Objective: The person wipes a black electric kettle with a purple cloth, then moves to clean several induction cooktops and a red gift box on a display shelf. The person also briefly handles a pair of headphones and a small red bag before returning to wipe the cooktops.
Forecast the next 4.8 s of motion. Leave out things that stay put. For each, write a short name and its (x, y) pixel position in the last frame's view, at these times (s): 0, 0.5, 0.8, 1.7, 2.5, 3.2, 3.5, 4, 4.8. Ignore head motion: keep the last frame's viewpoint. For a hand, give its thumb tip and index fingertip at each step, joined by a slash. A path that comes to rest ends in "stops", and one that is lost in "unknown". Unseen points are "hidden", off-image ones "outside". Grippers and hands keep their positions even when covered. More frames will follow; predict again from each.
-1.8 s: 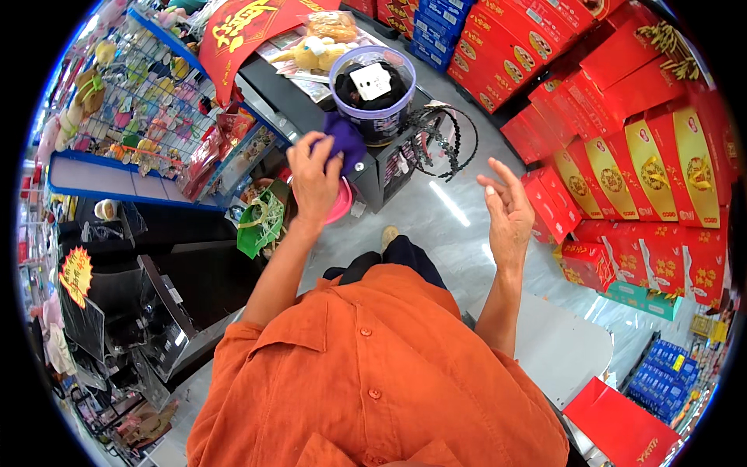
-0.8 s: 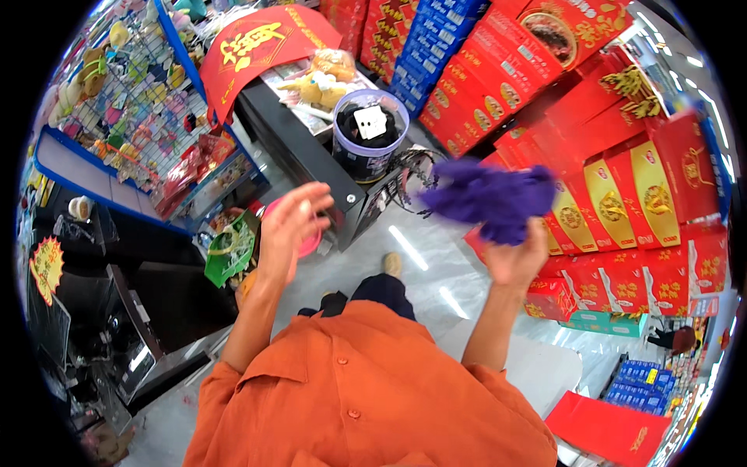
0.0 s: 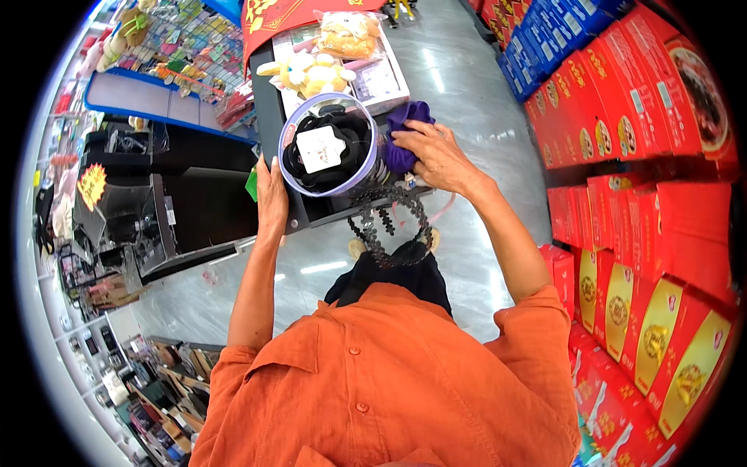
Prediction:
purple cloth: (405, 134) (400, 132) (406, 137) (412, 82) outside outside (247, 33) outside (242, 44)
red gift bag with gold characters: (298, 14) (298, 14) (298, 14) (298, 14) (292, 1) (277, 27) (272, 32) (271, 34) (263, 51)
left hand: (274, 158)/(271, 149) (276, 161)/(271, 152) (275, 163)/(269, 155) (287, 162)/(276, 156) (255, 56)/(296, 55) (262, 70)/(266, 66) (260, 79)/(263, 74) (251, 86)/(253, 79) (217, 133)/(219, 121)
right hand: (417, 159)/(396, 140) (423, 151)/(400, 141) (419, 142)/(401, 128) (421, 73)/(416, 56) outside outside (260, 37)/(242, 41) outside (260, 49)/(242, 46)

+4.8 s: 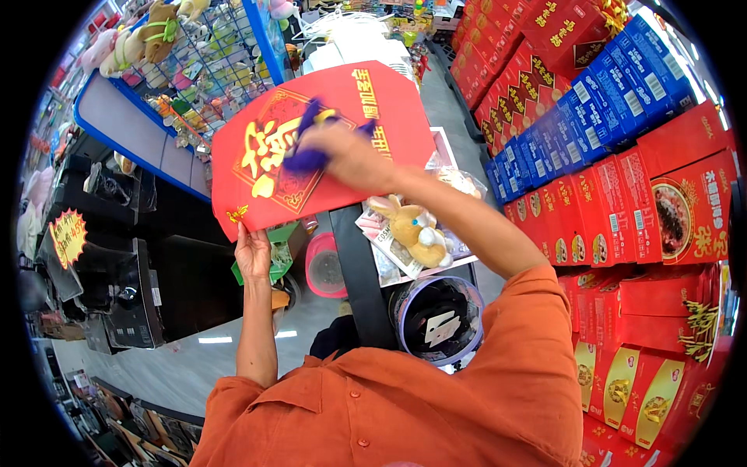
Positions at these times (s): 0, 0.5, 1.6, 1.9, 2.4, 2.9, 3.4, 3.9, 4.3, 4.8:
purple cloth: (313, 142) (342, 133) (434, 84) (508, 100) (540, 175) (551, 198) (556, 195) (548, 221) (425, 277) (435, 377)
red gift bag with gold characters: (313, 146) (306, 149) (283, 154) (272, 127) (335, 22) (337, 83) (347, 96) stops
left hand: (236, 226)/(240, 211) (233, 234)/(236, 221) (191, 232)/(195, 222) (164, 192)/(176, 174) (191, 0)/outside (292, 139)/(292, 130) (312, 183)/(320, 198) (287, 298)/(294, 300) (291, 355)/(296, 346) (291, 381)/(298, 372)
right hand: (332, 158)/(314, 147) (366, 126)/(346, 121) (450, 71)/(445, 55) (516, 92)/(512, 78) (558, 173)/(556, 157) (566, 196)/(565, 179) (579, 196)/(579, 172) (598, 248)/(599, 189) (550, 285)/(492, 252) (528, 413)/(478, 383)

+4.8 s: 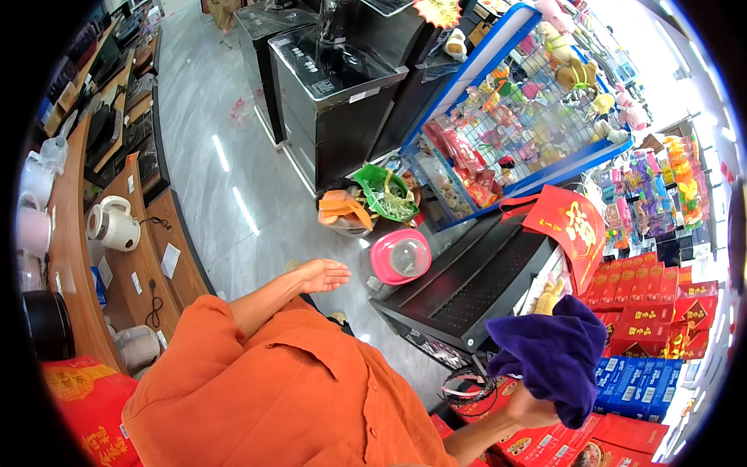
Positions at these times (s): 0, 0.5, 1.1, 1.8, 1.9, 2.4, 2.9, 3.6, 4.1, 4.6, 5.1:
purple cloth: (553, 354) (417, 189) (335, 100) (391, 93) (391, 93) (378, 83) (371, 71) (343, 96) (366, 75) (344, 94) (298, 61)
left hand: (339, 264)/(346, 267) (271, 185)/(280, 186) (299, 73)/(302, 71) (312, 70)/(310, 55) (312, 71)/(311, 55) (314, 80)/(316, 59) (316, 79)/(320, 59) unknown
right hand: (575, 401)/(581, 363) (454, 206)/(446, 179) (331, 103)/(349, 95) (401, 92)/(412, 84) (401, 90)/(412, 84) (368, 76)/(380, 73) (362, 67)/(370, 64) (333, 102)/(348, 88) (361, 69)/(376, 66) (340, 94)/(357, 87) (294, 58)/(303, 47)

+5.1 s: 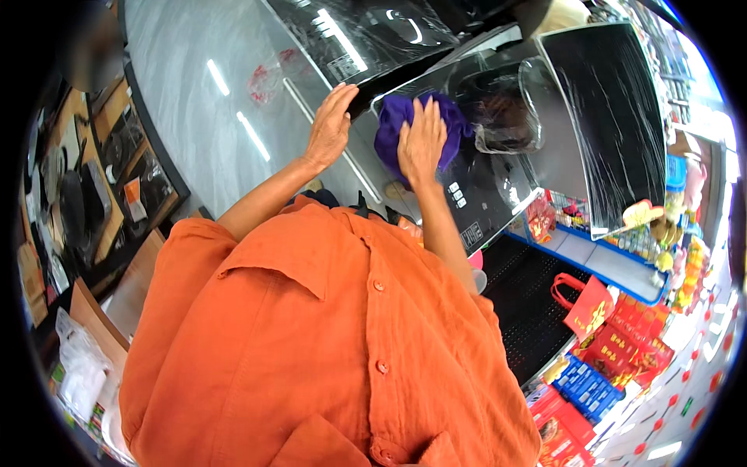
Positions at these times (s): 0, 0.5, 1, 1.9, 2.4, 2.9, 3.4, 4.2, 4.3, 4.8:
purple cloth: (414, 134) (417, 132) (424, 90) (438, 56) (456, 61) (498, 71) (470, 77) (505, 93) (492, 84) (468, 84)
left hand: (347, 115)/(358, 89) (333, 77)/(324, 50) unknown
right hand: (405, 124)/(420, 102) (406, 154)/(409, 125) (416, 77)/(429, 63) (518, 152)/(545, 150) (506, 132)/(527, 133) stops

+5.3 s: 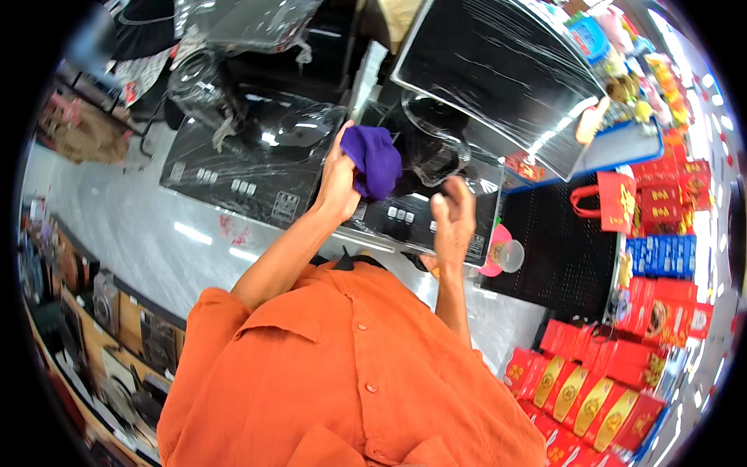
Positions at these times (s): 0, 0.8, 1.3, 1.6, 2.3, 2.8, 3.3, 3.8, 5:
purple cloth: (372, 160) (462, 110) (536, 150) (463, 113) (479, 52) (475, 21) (447, 26) (367, 95) (311, 149)
left hand: (364, 144)/(364, 124) (421, 57)/(424, 58) (416, 53)/(423, 53) (412, 54)/(417, 54) (420, 57)/(428, 55) (419, 59)/(429, 53) (361, 72)/(406, 61) (329, 167)/(346, 164) (245, 175)/(230, 158)
right hand: (435, 196)/(457, 175) (433, 111)/(469, 81) (506, 140)/(538, 129) (468, 131)/(474, 91) (495, 59)/(489, 16) (449, 29)/(472, 0) (498, 37)/outside (364, 93)/(341, 61) (318, 138)/(323, 116)

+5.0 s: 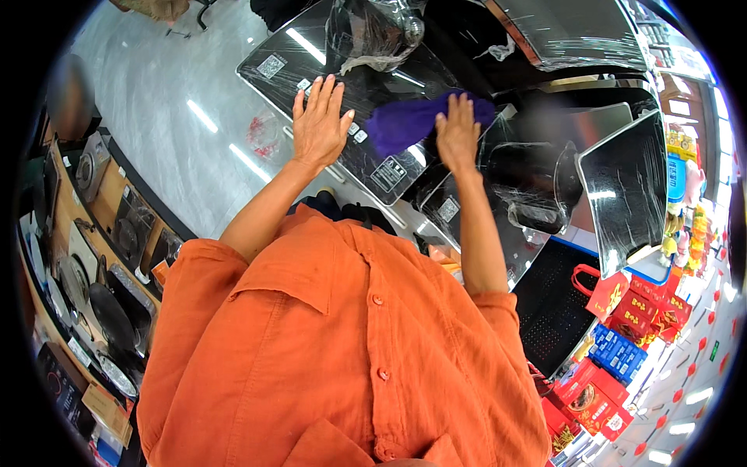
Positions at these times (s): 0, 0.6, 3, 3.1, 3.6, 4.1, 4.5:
purple cloth: (423, 121) (379, 150) (378, 146) (390, 135) (379, 151) (372, 144) (407, 141)
right hand: (437, 118)/(451, 99) (363, 180)/(362, 158) (382, 180)/(373, 165) (414, 162)/(409, 146) (384, 194)/(372, 176) (378, 182)/(366, 163) (442, 127)/(431, 101)

